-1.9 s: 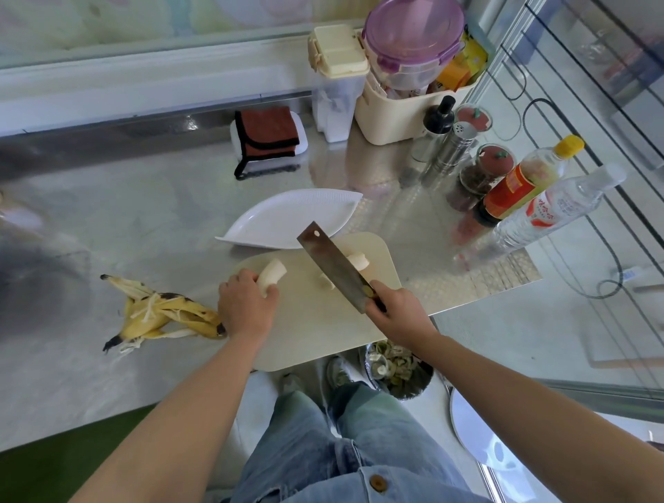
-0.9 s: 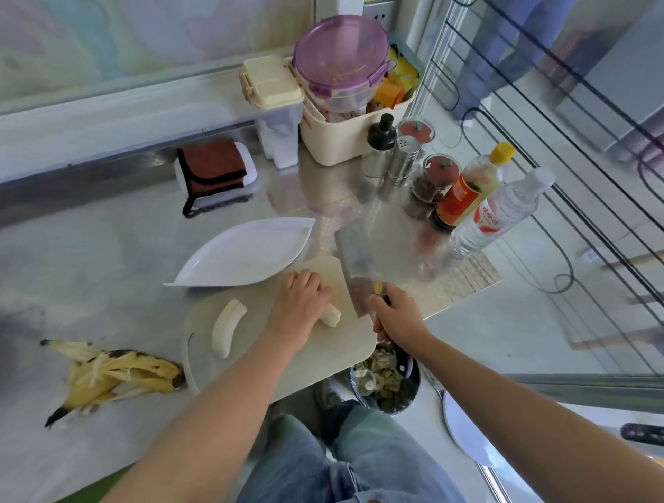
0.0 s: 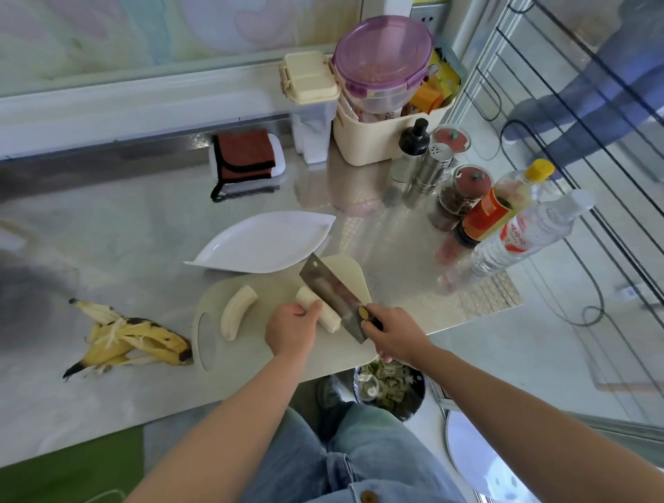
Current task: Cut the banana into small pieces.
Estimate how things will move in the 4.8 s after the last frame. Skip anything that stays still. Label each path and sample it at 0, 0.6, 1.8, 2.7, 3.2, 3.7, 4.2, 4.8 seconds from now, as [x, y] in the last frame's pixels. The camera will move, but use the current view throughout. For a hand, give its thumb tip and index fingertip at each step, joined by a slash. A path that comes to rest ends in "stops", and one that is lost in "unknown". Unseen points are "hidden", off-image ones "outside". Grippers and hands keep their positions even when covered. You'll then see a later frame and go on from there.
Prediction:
cleaver with black handle: [340, 302] [334, 296] [332, 298] [313, 297] [338, 260] [367, 259] [365, 255] [349, 256]
banana strip with dark core: hidden hidden hidden hidden [323, 290] [332, 294] [336, 300] [321, 311]
left hand: [317, 299]/[312, 320] [318, 304]/[310, 312] [317, 304]/[311, 314] [319, 305]/[313, 322] [316, 299]/[311, 322] [313, 318]/[319, 293] [316, 318]/[342, 285] [315, 317]/[314, 302]
right hand: [366, 320]/[374, 329] [362, 306]/[372, 315] [355, 310]/[370, 315] [339, 320]/[345, 321] [357, 285]/[360, 294] [378, 283]/[383, 293] [374, 281]/[379, 290] [358, 281]/[362, 289]

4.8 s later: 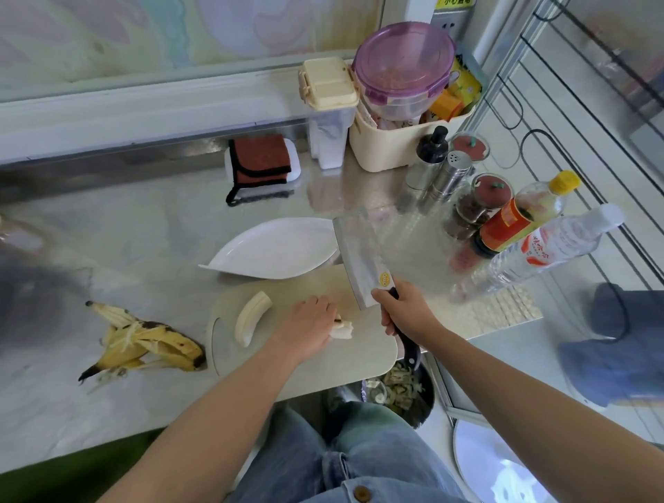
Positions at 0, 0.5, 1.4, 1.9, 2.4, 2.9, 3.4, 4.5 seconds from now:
cleaver with black handle: [366, 265] [321, 269] [327, 278] [323, 313] [285, 321] [374, 287] [377, 299] [374, 301]
curved peeled banana half: [250, 316] [250, 316] [252, 311] [228, 311] [231, 311] [324, 303] [355, 301] [349, 306]
straight peeled banana half: [339, 330] [293, 336] [276, 352] stops
banana strip with dark core: [336, 320] [286, 334] [256, 336] stops
left hand: [329, 326]/[328, 310] [277, 345]/[277, 333] [255, 313]/[244, 300] [227, 317]/[216, 317] [226, 316]/[220, 316] [319, 302]/[325, 316] [363, 300]/[354, 309] [354, 301]/[344, 307]
right hand: [375, 291]/[379, 299] [335, 294]/[333, 296] [345, 305]/[346, 309] [351, 334]/[359, 338] [311, 343]/[320, 348] [385, 320]/[384, 331] [389, 329]/[393, 339] [393, 324]/[408, 343]

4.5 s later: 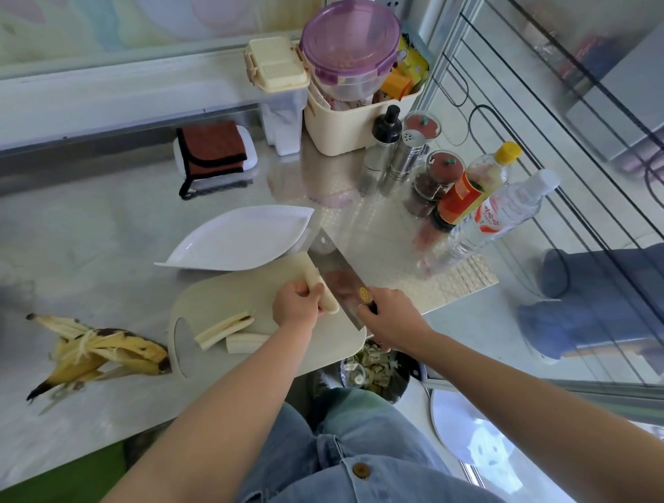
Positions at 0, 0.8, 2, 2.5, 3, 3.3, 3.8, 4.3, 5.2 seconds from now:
cleaver with black handle: [340, 281] [336, 284] [316, 285] [324, 277] [341, 272] [336, 278] [322, 276] [301, 282] [317, 290]
curved peeled banana half: [319, 290] [317, 293] [309, 295] [307, 294] [312, 293] [304, 283] [294, 289] [239, 290] [213, 303]
left hand: [323, 284]/[313, 291] [324, 289]/[316, 298] [313, 290]/[313, 305] [306, 288]/[294, 299] [330, 292]/[292, 285] [305, 296]/[295, 276] [289, 298]/[283, 279] [238, 298]/[232, 277] [294, 277]/[311, 280]
right hand: [361, 302]/[376, 317] [341, 297]/[367, 314] [340, 310]/[348, 315] [342, 303]/[353, 317] [361, 298]/[373, 310] [357, 303]/[368, 313] [344, 300]/[354, 312] [323, 307]/[331, 317] [326, 298]/[336, 324]

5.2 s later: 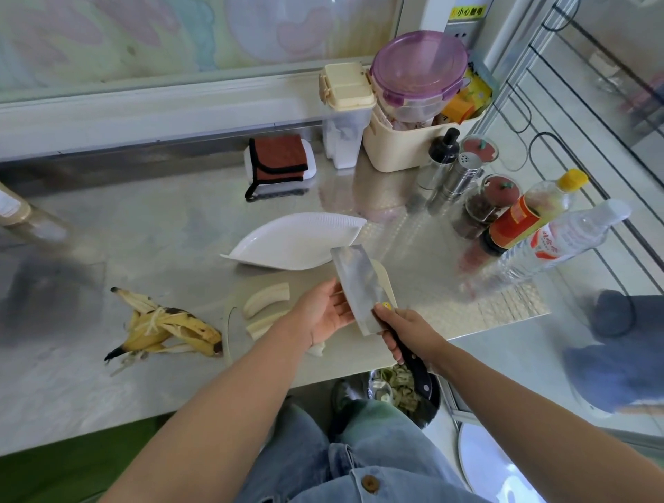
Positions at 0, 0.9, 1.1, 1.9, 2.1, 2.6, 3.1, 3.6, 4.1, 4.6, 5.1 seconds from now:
cleaver with black handle: [365, 296] [389, 290] [381, 296] [368, 298] [370, 284] [363, 291] [361, 291] [361, 291] [361, 292] [357, 285] [355, 293]
pale lengthwise banana slice: hidden [354, 296] [350, 302] [350, 311] stops
left hand: [343, 281]/[359, 286] [347, 301]/[355, 281] [343, 307]/[349, 284] [338, 325]/[347, 306] [338, 331]/[348, 311] [340, 329]/[349, 311] stops
right hand: [373, 305]/[381, 331] [402, 307]/[416, 329] [396, 314]/[414, 331] [391, 319]/[398, 323] [392, 305]/[404, 314] [384, 307]/[398, 318] [384, 308]/[394, 317] [381, 313]/[392, 321] [381, 310]/[394, 318] [377, 308]/[389, 316] [377, 312]/[384, 319]

